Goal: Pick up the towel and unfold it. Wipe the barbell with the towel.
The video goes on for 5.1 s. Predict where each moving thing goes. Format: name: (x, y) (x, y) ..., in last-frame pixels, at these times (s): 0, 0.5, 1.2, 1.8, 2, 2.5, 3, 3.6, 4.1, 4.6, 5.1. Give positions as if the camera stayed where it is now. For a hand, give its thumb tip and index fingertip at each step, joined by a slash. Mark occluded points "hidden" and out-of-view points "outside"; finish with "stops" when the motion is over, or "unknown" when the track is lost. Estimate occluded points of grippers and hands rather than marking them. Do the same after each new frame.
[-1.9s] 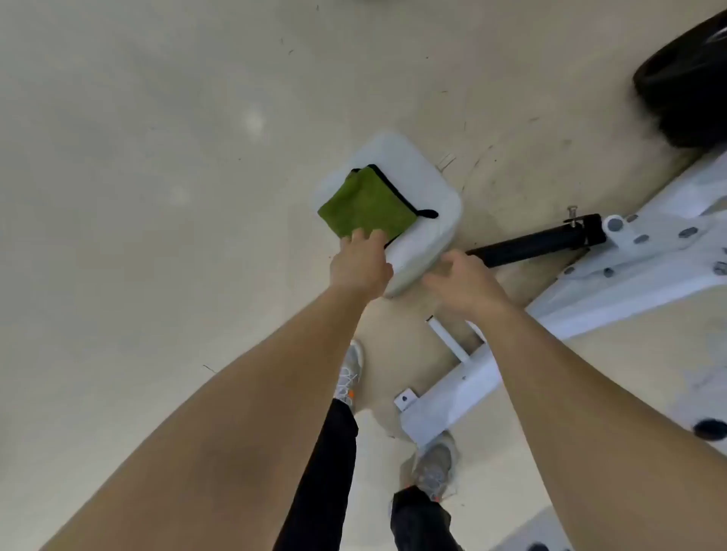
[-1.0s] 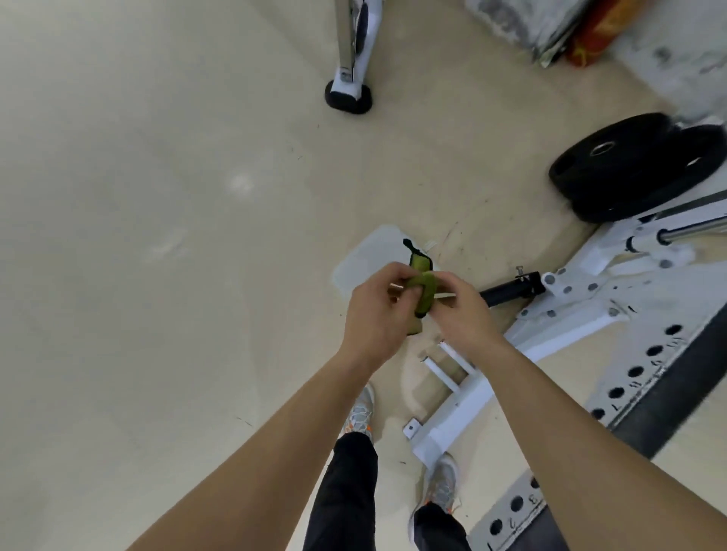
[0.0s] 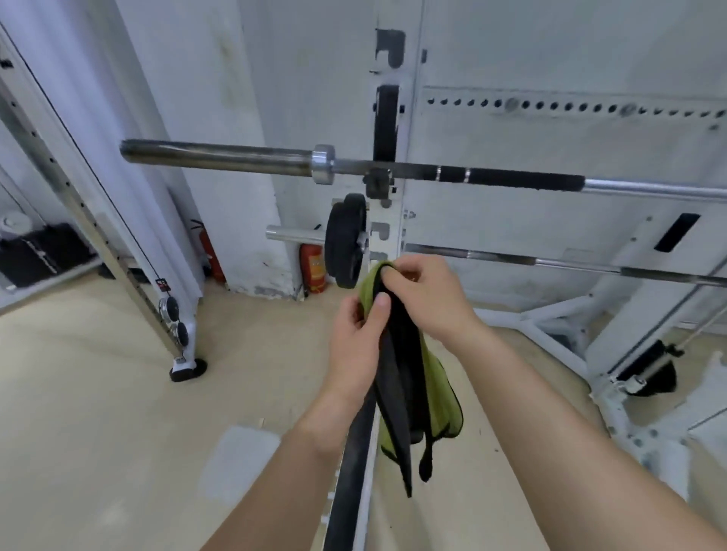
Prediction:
green and grey towel: (409, 375) (543, 381) (591, 201) (537, 208) (524, 204) (585, 197) (511, 193) (528, 192) outside (586, 194) (458, 185)
left hand: (383, 293)/(387, 299) (471, 338)/(490, 346) (548, 107)/(538, 118) (552, 172)/(524, 184) (529, 159)/(501, 181) (591, 164)/(558, 186) (519, 174)/(481, 176) (515, 188)/(504, 176) (711, 196)/(710, 187) (557, 190)/(562, 186) (440, 187)/(434, 174)
right hand: (385, 269)/(388, 296) (634, 271)/(630, 301) outside (559, 181)/(565, 183) (545, 179)/(553, 180) (604, 198)/(621, 191) (530, 192)/(544, 184) (564, 197)/(577, 189) outside (588, 198)/(608, 190) (470, 181)/(485, 174)

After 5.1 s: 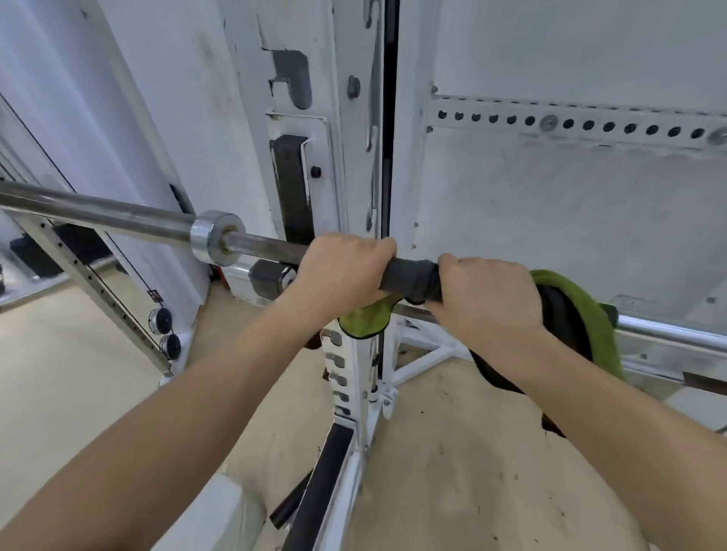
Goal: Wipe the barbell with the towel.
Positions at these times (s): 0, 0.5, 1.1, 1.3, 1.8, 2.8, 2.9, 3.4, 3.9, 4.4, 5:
green and grey towel: (415, 284) (334, 279) (287, 264) (301, 279) (276, 282) (274, 294) (274, 292) (266, 300) (296, 296) (417, 256) (467, 308)
left hand: (389, 282)/(375, 267) (315, 257)/(320, 257) (250, 276)/(261, 229) (276, 280)/(268, 238) (257, 287)/(256, 250) (247, 282)/(269, 269) (247, 271)/(271, 262) (245, 286)/(266, 282) (248, 251)/(276, 253) (407, 251)/(389, 214) (472, 321)/(434, 276)
right hand: (431, 283)/(452, 278) (340, 268)/(353, 257) (299, 261)/(291, 230) (318, 284)/(308, 240) (275, 238)/(256, 224) (239, 241)/(232, 225) (251, 240)/(245, 227) (236, 241)/(218, 235) (302, 277)/(286, 248) (475, 134)/(453, 106) (507, 303)/(502, 274)

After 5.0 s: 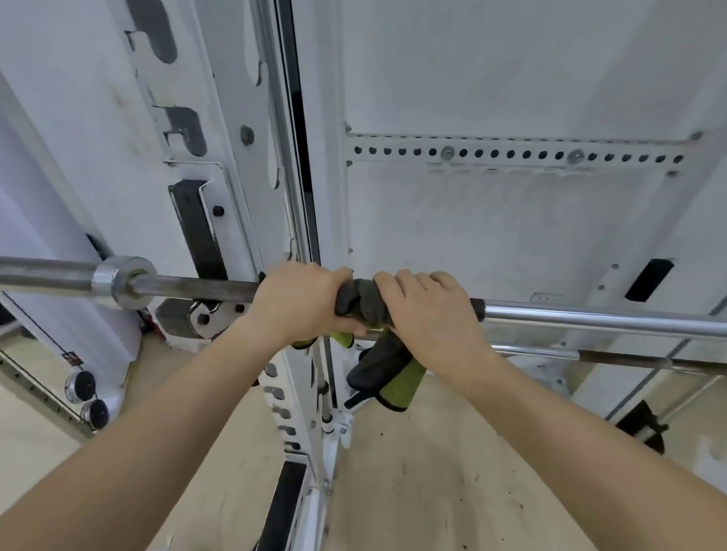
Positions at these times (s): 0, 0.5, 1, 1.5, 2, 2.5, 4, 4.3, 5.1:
green and grey towel: (369, 318) (489, 325) (494, 325) outside outside outside outside outside outside
left hand: (373, 329)/(337, 293) (485, 339)/(450, 299) (481, 333)/(445, 303) outside outside outside outside outside outside
right hand: (403, 309)/(394, 284) (539, 324)/(546, 314) (569, 328)/(573, 321) outside outside outside outside outside outside

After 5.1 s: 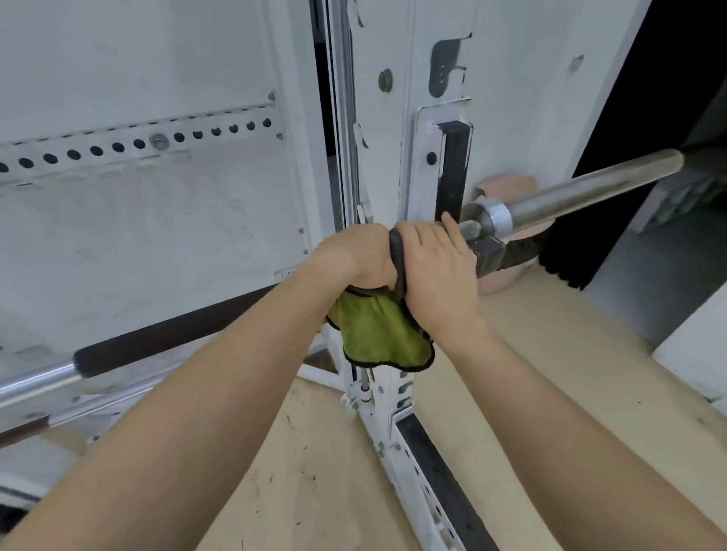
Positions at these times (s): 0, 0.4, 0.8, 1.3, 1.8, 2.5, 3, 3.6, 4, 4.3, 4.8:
green and grey towel: (390, 304) (274, 324) (369, 303) (437, 256) (478, 211) (438, 244) (435, 245) (423, 246) (393, 239) (342, 243) (476, 313)
left hand: (389, 275)/(378, 271) (270, 322)/(256, 301) (356, 276)/(361, 250) (430, 290)/(480, 228) (375, 273)/(349, 264) (373, 279)/(345, 270) (345, 290)/(346, 260) (335, 289)/(305, 280) (341, 295)/(315, 299) (357, 249)/(316, 159) (467, 275)/(442, 243)
right hand: (416, 256)/(407, 239) (291, 309)/(287, 265) (375, 325)/(404, 274) (442, 234)/(444, 218) (431, 250)/(439, 243) (433, 238)/(454, 234) (421, 239)/(434, 234) (417, 238)/(441, 232) (335, 274)/(340, 254) (357, 212)/(344, 205) (545, 239)/(522, 239)

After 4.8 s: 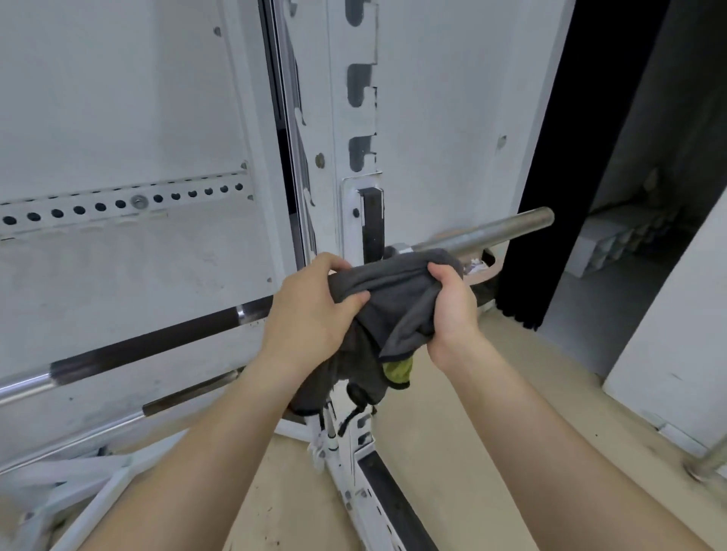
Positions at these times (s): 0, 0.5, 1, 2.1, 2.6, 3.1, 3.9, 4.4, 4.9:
green and grey towel: (381, 318) (454, 380) (538, 333) (475, 264) (523, 243) (463, 259) (519, 242) (529, 239) (469, 272)
left hand: (367, 288)/(351, 267) (452, 315)/(463, 290) (515, 275)/(547, 258) (457, 228)/(441, 249) (509, 211)/(497, 229) (441, 228)/(422, 254) (489, 220)/(498, 234) (522, 215)/(499, 221) (441, 229)/(428, 234)
right hand: (423, 264)/(414, 266) (497, 320)/(462, 331) (560, 276)/(541, 287) (483, 236)/(471, 225) (526, 217)/(518, 209) (467, 230)/(465, 235) (520, 213)/(508, 214) (524, 206)/(517, 214) (467, 259)/(440, 232)

